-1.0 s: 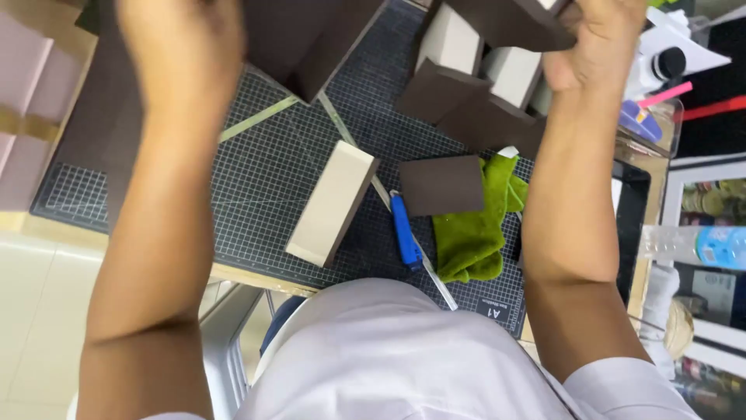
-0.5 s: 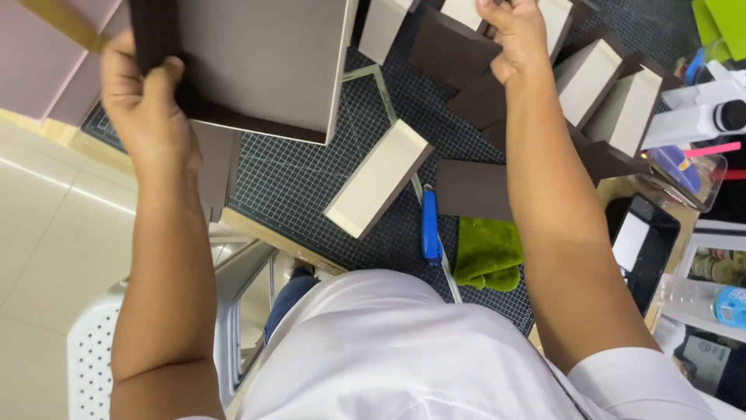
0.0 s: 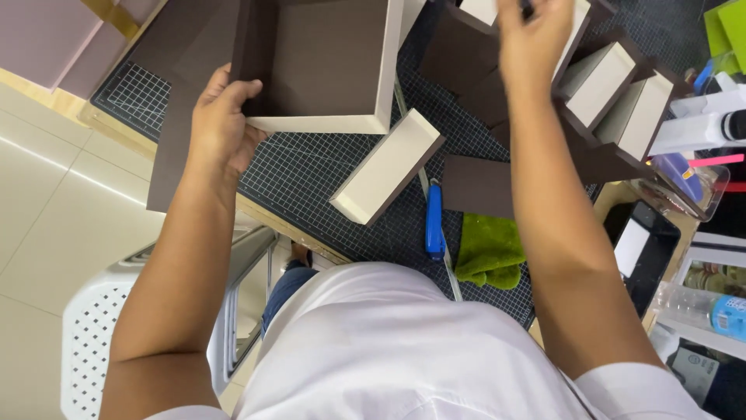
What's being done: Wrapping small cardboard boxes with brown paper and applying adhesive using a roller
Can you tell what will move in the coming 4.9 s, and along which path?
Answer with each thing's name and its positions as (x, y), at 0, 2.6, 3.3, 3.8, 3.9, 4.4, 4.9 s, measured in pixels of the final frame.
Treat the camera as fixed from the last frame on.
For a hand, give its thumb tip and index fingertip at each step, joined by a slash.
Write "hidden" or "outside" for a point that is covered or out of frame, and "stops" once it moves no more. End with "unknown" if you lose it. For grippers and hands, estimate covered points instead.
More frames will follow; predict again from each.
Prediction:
cream cardboard box with brown lining: (317, 64) (423, 252) outside outside outside outside outside
right hand: (493, 0)/outside (406, 250)/(406, 246) outside/(373, 389) outside outside outside outside

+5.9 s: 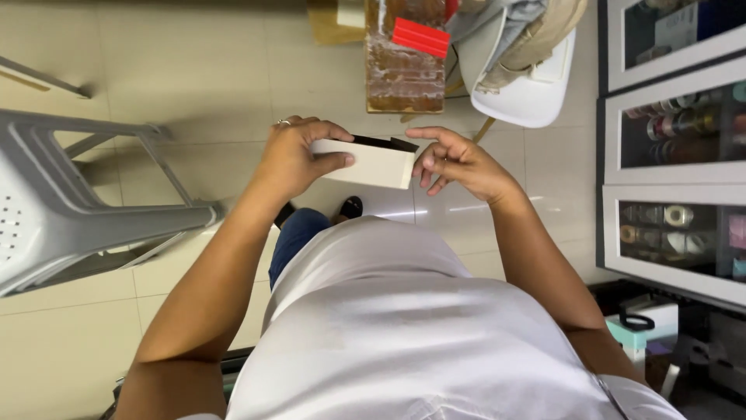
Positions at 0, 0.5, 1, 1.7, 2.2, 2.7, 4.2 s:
cream cardboard box with brown lining: (366, 162) (410, 117) (405, 105) (358, 102) (373, 106) (404, 92) (403, 102)
blue utility knife: hidden hidden hidden outside outside (428, 24) (441, 66)
left hand: (351, 160)/(352, 139) (405, 118)/(402, 103) (407, 127)/(413, 106) (409, 107)/(416, 94) (409, 111)/(418, 100) (413, 112)/(398, 92) (423, 106)/(384, 105)
right hand: (424, 164)/(411, 133) (439, 125)/(460, 101) (442, 71)/(462, 46) outside outside (449, 44)/(422, 11) (451, 76)/(440, 64)

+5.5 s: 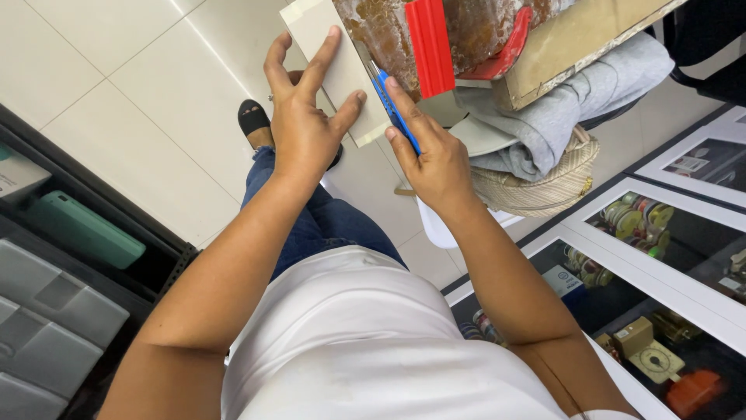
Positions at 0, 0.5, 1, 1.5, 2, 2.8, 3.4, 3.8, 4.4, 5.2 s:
cream cardboard box with brown lining: (338, 72) (324, 80) (325, 76) (324, 78) (324, 78) (325, 76) (332, 79) (329, 77) (326, 70) (323, 71)
blue utility knife: (394, 107) (395, 109) (382, 114) (379, 115) (380, 117) (377, 120) (396, 158) (402, 163) (411, 142) (389, 141)
left hand: (360, 96)/(334, 35) (347, 106)/(320, 46) (346, 97)/(325, 44) (347, 97)/(323, 44) (347, 96)/(323, 44) (343, 91)/(323, 41) (346, 92)/(326, 42) (344, 91)/(324, 42) (339, 77)/(322, 31) (344, 94)/(311, 28)
right hand: (392, 130)/(393, 86) (387, 134)/(394, 89) (380, 136)/(384, 94) (379, 140)/(381, 97) (380, 141)/(381, 100) (383, 156)/(377, 108) (399, 190)/(395, 144) (408, 196)/(401, 149) (409, 174)/(407, 120) (388, 170)/(388, 121)

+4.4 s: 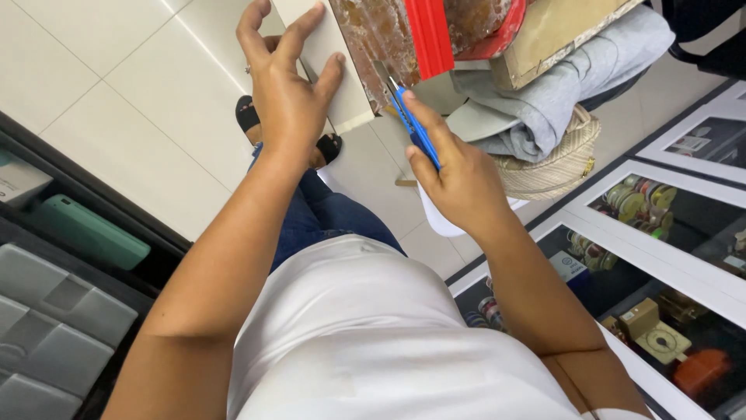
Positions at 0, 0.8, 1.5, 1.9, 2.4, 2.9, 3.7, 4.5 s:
blue utility knife: (413, 121) (390, 123) stops
left hand: (338, 60)/(319, 12) (343, 77)/(308, 9) (343, 75)/(308, 12) (344, 75)/(310, 17) (346, 75)/(312, 21) stops
right hand: (412, 155)/(409, 100) (391, 152)/(389, 101) (391, 150)/(389, 102) (390, 150)/(388, 102) stops

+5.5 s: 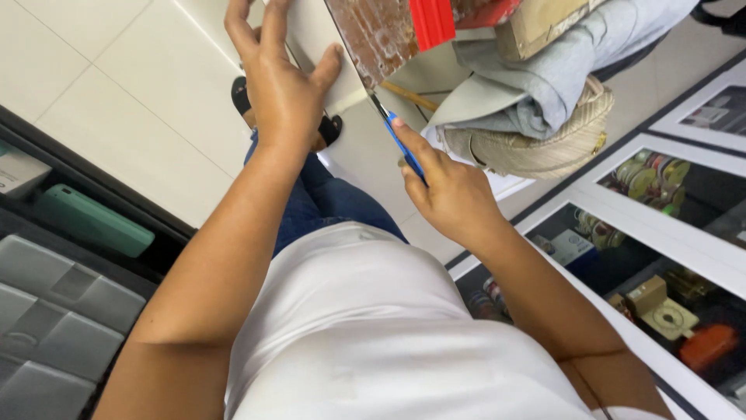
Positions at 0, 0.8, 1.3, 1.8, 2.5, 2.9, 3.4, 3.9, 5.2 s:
cream cardboard box with brown lining: (317, 33) (305, 38) (297, 49) (305, 47) (310, 47) (323, 36) stops
blue utility knife: (400, 138) (361, 65) (353, 75) (370, 68) (373, 60) (383, 67) (377, 48) (374, 47) (372, 44)
left hand: (334, 52)/outside (316, 35)/outside (303, 34)/(288, 16) (317, 30)/outside (316, 28)/outside (327, 20)/outside (333, 15)/outside (334, 16)/outside (333, 15)/outside
right hand: (409, 172)/(402, 122) (364, 98)/(359, 36) (355, 105)/(351, 47) (369, 98)/(367, 40) (373, 91)/(368, 33) (381, 98)/(382, 40) (375, 78)/(374, 17) (373, 78)/(371, 15) (371, 75)/(368, 10)

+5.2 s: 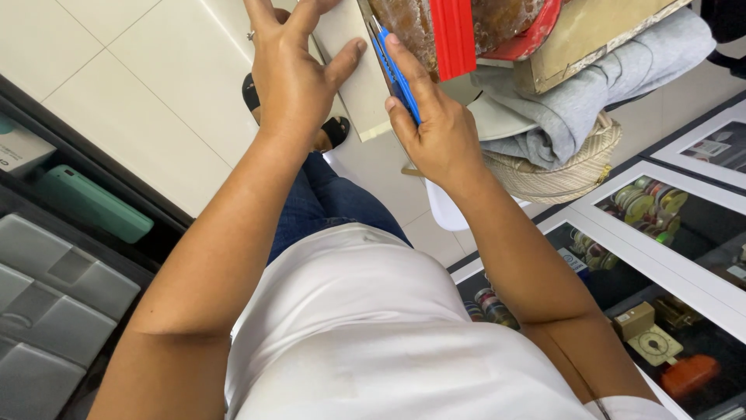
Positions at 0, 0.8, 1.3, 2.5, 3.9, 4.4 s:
blue utility knife: (396, 75) (406, 107) (438, 135) (445, 29) (418, 68) hidden
left hand: (361, 41)/(335, 7) (359, 43)/outside (361, 47)/outside (355, 49)/outside (355, 42)/outside (355, 45)/(307, 1)
right hand: (392, 102)/(396, 44) (412, 146)/(405, 90) (438, 162)/(435, 102) (396, 41)/(427, 16) (411, 109)/(421, 85) unknown

